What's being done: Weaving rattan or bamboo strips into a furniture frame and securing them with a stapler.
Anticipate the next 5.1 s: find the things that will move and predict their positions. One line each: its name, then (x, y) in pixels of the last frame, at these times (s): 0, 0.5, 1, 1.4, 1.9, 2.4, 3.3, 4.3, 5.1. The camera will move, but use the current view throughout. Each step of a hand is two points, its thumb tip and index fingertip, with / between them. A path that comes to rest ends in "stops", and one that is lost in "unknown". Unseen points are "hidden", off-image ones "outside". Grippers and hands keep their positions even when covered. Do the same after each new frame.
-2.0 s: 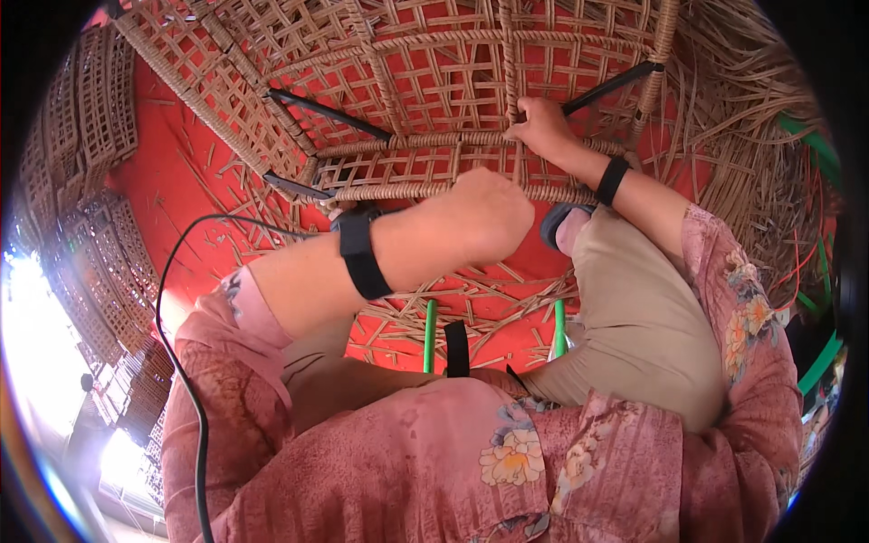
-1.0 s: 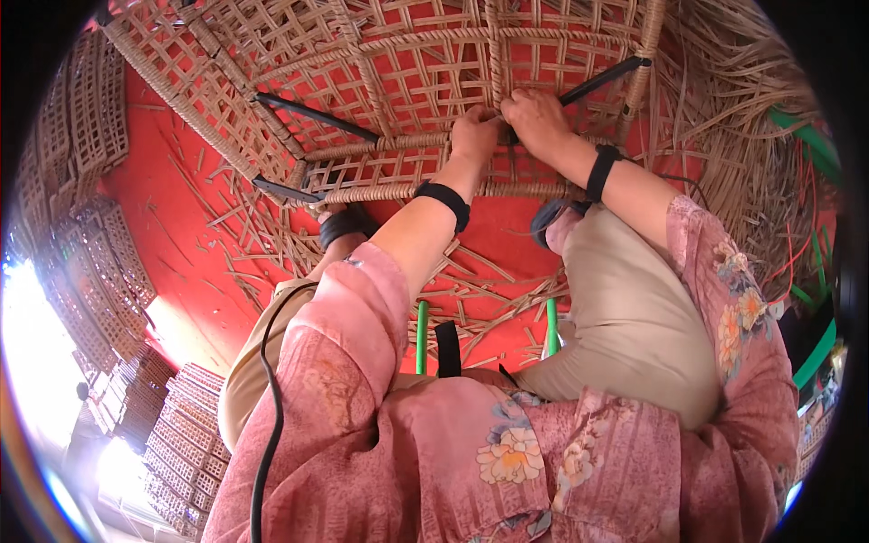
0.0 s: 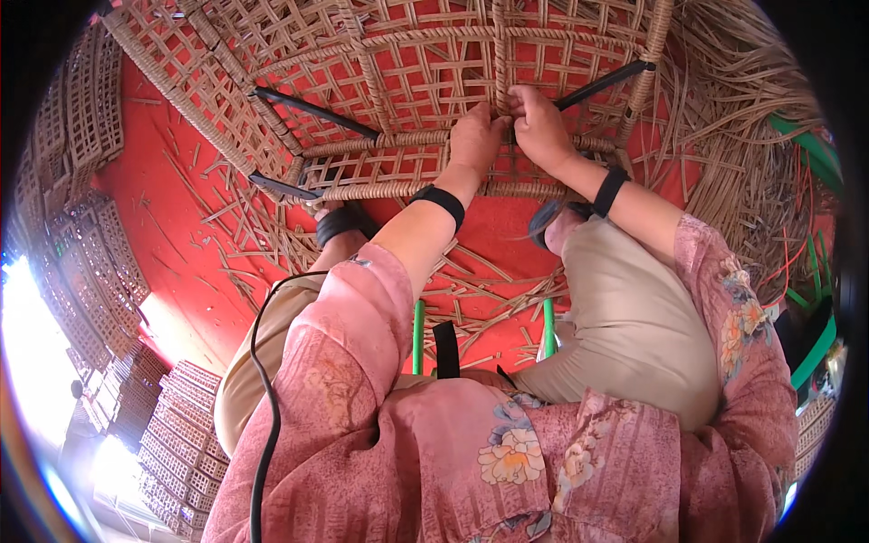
rattan binding strip: (505, 114) (510, 114) (507, 112) (498, 119) (500, 114) (542, 177) (499, 121) (499, 120) (506, 118)
left hand: (503, 120)/(491, 117) (508, 116)/(490, 116) (506, 117)/(490, 115) (492, 119)/(487, 107) (487, 131)/(481, 117) (563, 222)/(548, 220) (505, 128)/(494, 122) (493, 132)/(490, 107) (489, 129)/(486, 120)
right hand: (523, 118)/(514, 91) (527, 117)/(519, 99) (516, 115)/(515, 97) (508, 127)/(501, 112) (518, 123)/(504, 110) (509, 125)/(514, 115) (522, 112)/(518, 105) (506, 129)/(502, 102) (513, 126)/(498, 107)

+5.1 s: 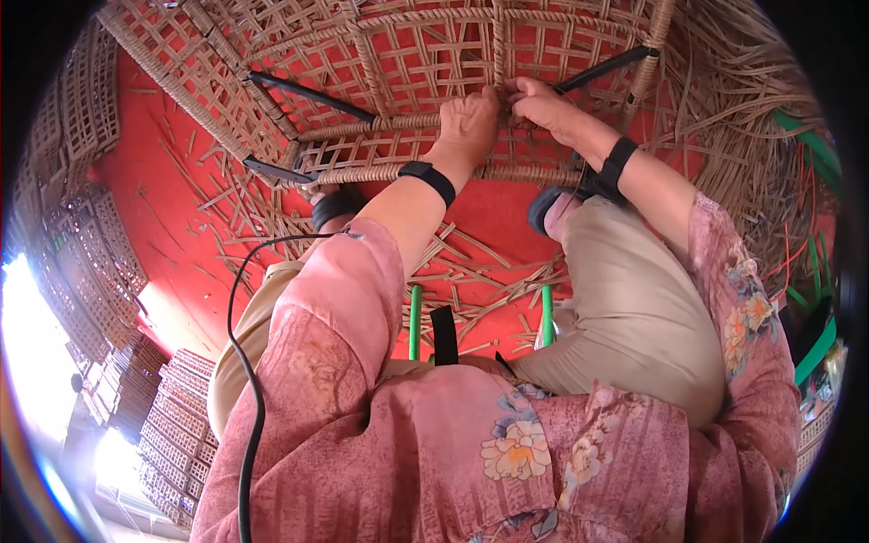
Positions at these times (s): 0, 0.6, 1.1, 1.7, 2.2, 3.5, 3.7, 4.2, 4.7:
woven rattan basket frame: (396, 68) (397, 66) (414, 55) outside hidden (272, 474) (274, 468) (279, 503) (281, 490)
rattan binding strip: (505, 102) (494, 121) (410, 129) (406, 150) hidden hidden hidden hidden hidden
left hand: (487, 112)/(485, 104) (482, 142)/(474, 139) (473, 174)/(476, 156) (472, 210)/(485, 188) outside (125, 451)/(123, 427) (109, 453)/(105, 425) outside outside
right hand: (512, 110)/(497, 90) (511, 103)/(503, 99) (597, 181)/(598, 149) (669, 230)/(667, 219) unknown

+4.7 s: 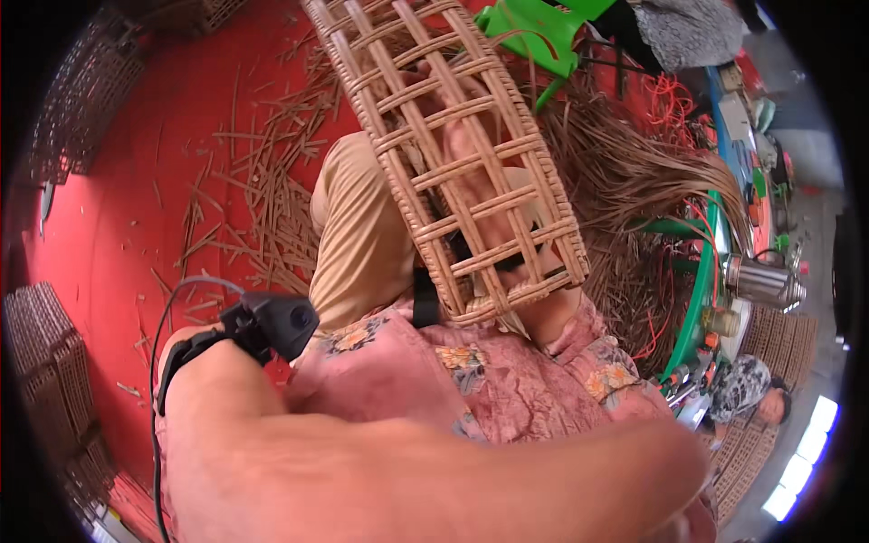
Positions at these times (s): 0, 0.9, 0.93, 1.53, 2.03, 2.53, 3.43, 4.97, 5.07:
woven rattan basket frame: (441, 129) (427, 96) (431, 97) (430, 88) (434, 91) (442, 89) (439, 84) stops
rattan binding strip: hidden hidden hidden hidden (571, 103) (531, 98) (427, 96) (401, 86) (403, 88)
left hand: (567, 451)/(616, 432) (345, 110)/(366, 104) (345, 109)/(366, 102) (352, 104)/(370, 93) (353, 96)/(380, 86) (356, 89)/(384, 82) stops
right hand: (544, 211)/(532, 190) (481, 118)/(461, 106) (478, 113)/(458, 102) (496, 70)/(480, 60) (614, 71)/(616, 57) (479, 80)/(465, 89) (468, 60)/(443, 69) (446, 51)/(415, 52) (444, 52)/(416, 52)

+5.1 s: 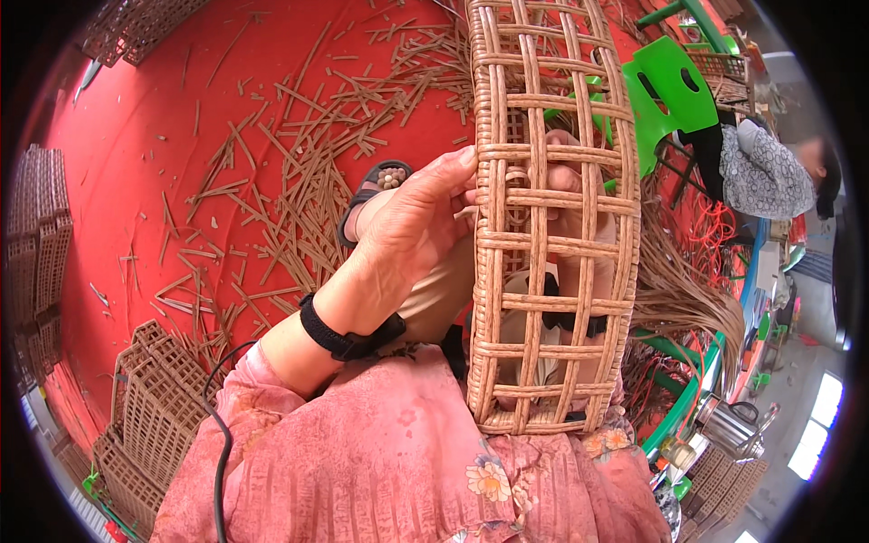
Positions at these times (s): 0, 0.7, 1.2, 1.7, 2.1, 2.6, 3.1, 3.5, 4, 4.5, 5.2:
woven rattan basket frame: (557, 190) (555, 189) (554, 191) (556, 191) (559, 188) (530, 188) (524, 153) (459, 181) (553, 186) (497, 212) (584, 181)
rattan binding strip: (519, 176) (521, 176) (513, 172) (514, 178) (482, 165) (498, 169) (91, 168) (374, 13) (415, 42) (461, 26) (592, 72)
left hand: (471, 150)/(493, 155) (472, 147)/(490, 156) (469, 148)/(489, 155) (470, 148)/(494, 155) (476, 151)/(491, 152) (458, 129)/(510, 157) (468, 143)/(503, 151) (409, 71)/(453, 146) (394, 66)/(404, 120) (487, 149)/(469, 131) (601, 171)/(587, 191)
right hand: (581, 165)/(548, 140) (579, 150)/(541, 149) (556, 136)/(530, 133) (562, 146)/(543, 138) (610, 187)/(601, 173) (544, 192)/(556, 173) unknown

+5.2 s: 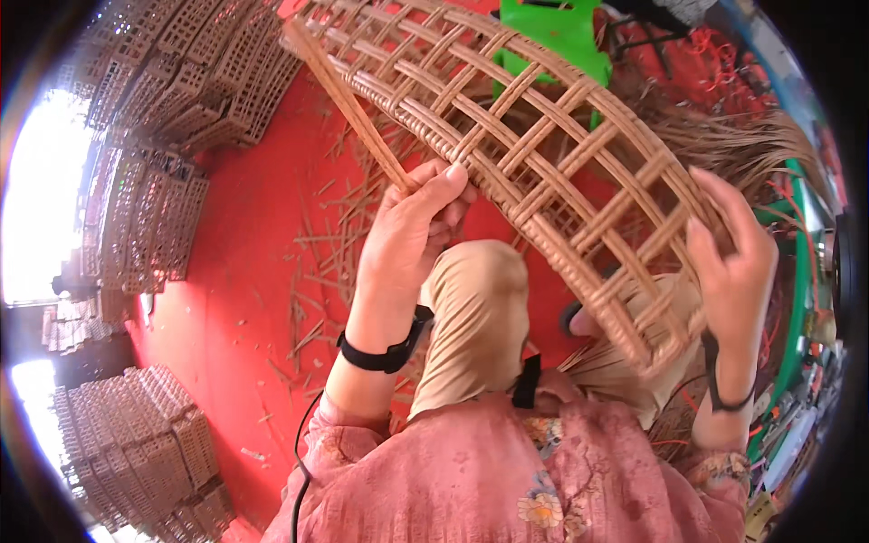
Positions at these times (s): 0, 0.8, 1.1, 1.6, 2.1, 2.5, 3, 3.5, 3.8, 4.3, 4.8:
woven rattan basket frame: (530, 149) (542, 138) (557, 149) (565, 130) (544, 141) stops
rattan binding strip: (360, 122) (537, 187) (572, 197) (628, 173) (551, 227) (603, 253) (597, 245) (623, 282) (623, 285) (631, 281) (647, 252)
grey pneumatic staple gun: hidden (801, 431) (801, 431) (801, 431) (801, 431) (807, 384) hidden (697, 483) (688, 471) (690, 457) (699, 446)
left hand: (453, 171)/(461, 196) (617, 250)/(630, 265) (640, 279)/(645, 299) (652, 210)/(654, 232) (619, 236)/(620, 242) (645, 265)/(636, 299) (646, 276)/(641, 296) (649, 286)/(651, 304) (652, 290)/(654, 306) stops
right hand: (701, 224)/(700, 179) (754, 164)/(749, 142) (772, 183)/(766, 162) (760, 144)/(753, 125) (811, 341)/(818, 345) (790, 373)/(793, 379) (802, 425)/(817, 406) (709, 444)/(730, 408) (702, 435)/(720, 407) (709, 420)/(723, 405) (724, 415)/(745, 381)

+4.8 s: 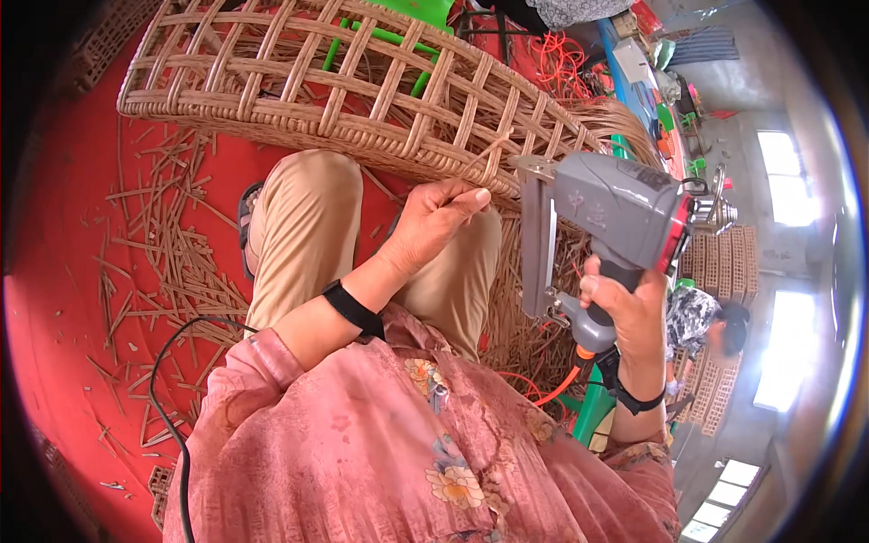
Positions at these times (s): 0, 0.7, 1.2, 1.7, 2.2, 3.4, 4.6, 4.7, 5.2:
rattan binding strip: (478, 160) (480, 159) (482, 159) (480, 157) (453, 171) (367, 131) (517, 277) stops
grey pneumatic staple gun: (602, 231) (547, 242) (547, 231) (428, 318) (636, 329) (645, 309) (636, 330) stops
pink-handled shears: hidden hidden hidden hidden hidden hidden (640, 379) (661, 362) (543, 273)
left hand: (485, 194)/(483, 211) (486, 195)/(485, 212) (487, 197)/(485, 215) (486, 200)/(482, 216) (482, 198)/(480, 214) (443, 205)/(441, 198) (514, 369)/(493, 320) (529, 371)/(511, 320) (500, 290)/(491, 310)
right hand: (585, 278)/(594, 252) (583, 292)/(591, 259) (589, 276)/(595, 267) (596, 268)/(602, 221) (589, 272)/(593, 241) (624, 302)/(625, 305) (649, 386)/(652, 387) (668, 385)/(671, 379) (549, 367)/(542, 276)

